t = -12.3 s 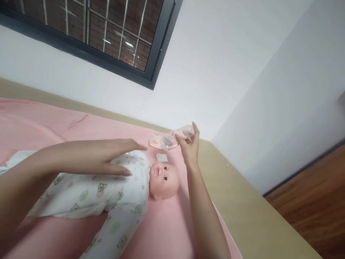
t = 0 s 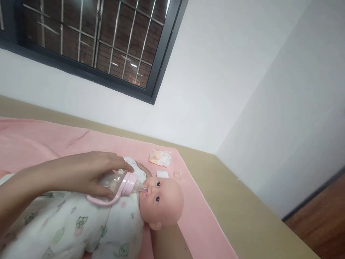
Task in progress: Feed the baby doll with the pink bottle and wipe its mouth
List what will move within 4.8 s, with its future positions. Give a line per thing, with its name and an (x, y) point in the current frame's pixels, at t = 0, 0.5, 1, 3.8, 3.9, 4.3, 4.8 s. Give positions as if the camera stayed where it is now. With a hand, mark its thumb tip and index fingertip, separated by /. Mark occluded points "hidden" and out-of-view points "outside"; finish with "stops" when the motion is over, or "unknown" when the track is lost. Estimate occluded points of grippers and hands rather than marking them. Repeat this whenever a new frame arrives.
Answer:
pink baby bottle: (119, 184) (119, 184) (110, 156) (97, 153) stops
baby doll in patterned pajamas: hidden hidden (86, 212) (93, 215) stops
left hand: (109, 187)/(132, 175) (109, 185)/(132, 173) (111, 164)/(125, 147) (173, 188)/(171, 193) (172, 189)/(169, 197) (167, 173)/(171, 173) (149, 179)/(156, 171)

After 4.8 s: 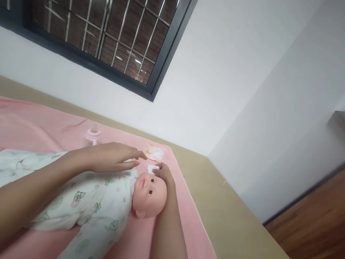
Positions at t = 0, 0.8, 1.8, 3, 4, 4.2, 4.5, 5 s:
small white wipe: (153, 169) (134, 157) (137, 179) (138, 171) (143, 175) (143, 174) (143, 172) (138, 177)
left hand: (138, 165)/(146, 160) (138, 166)/(145, 153) (138, 184)/(132, 179) (137, 176)/(140, 177) (140, 181)/(146, 182) (140, 179)/(146, 180) (140, 177)/(145, 178) (138, 183)/(138, 184)
right hand: (154, 172)/(155, 167) (136, 160)/(134, 155) (156, 165)/(154, 163) stops

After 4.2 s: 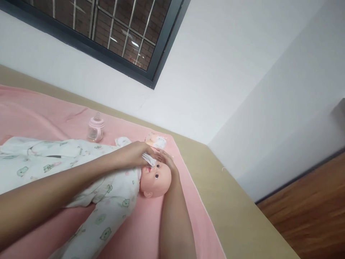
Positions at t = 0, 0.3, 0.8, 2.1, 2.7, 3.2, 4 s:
small white wipe: (149, 160) (149, 158) (145, 163) (147, 158) (150, 161) (150, 159) (140, 140)
left hand: (147, 165)/(152, 165) (147, 163)/(151, 164) (145, 168)/(145, 169) (146, 163)/(147, 163) (149, 167)/(151, 167) (147, 164)/(151, 164) (142, 140)/(145, 134)
right hand: (160, 153)/(157, 150) (160, 153)/(157, 150) (160, 153)/(158, 151) (160, 153)/(157, 151) (160, 153)/(157, 151) (160, 153)/(157, 150) (150, 147)/(143, 148)

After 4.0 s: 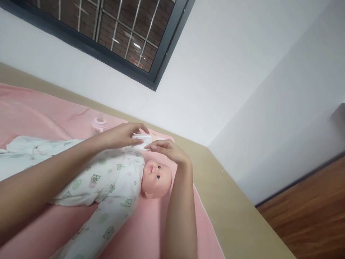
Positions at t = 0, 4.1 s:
small white wipe: (142, 141) (160, 160)
left hand: (144, 141)/(147, 135) (106, 122)/(100, 112)

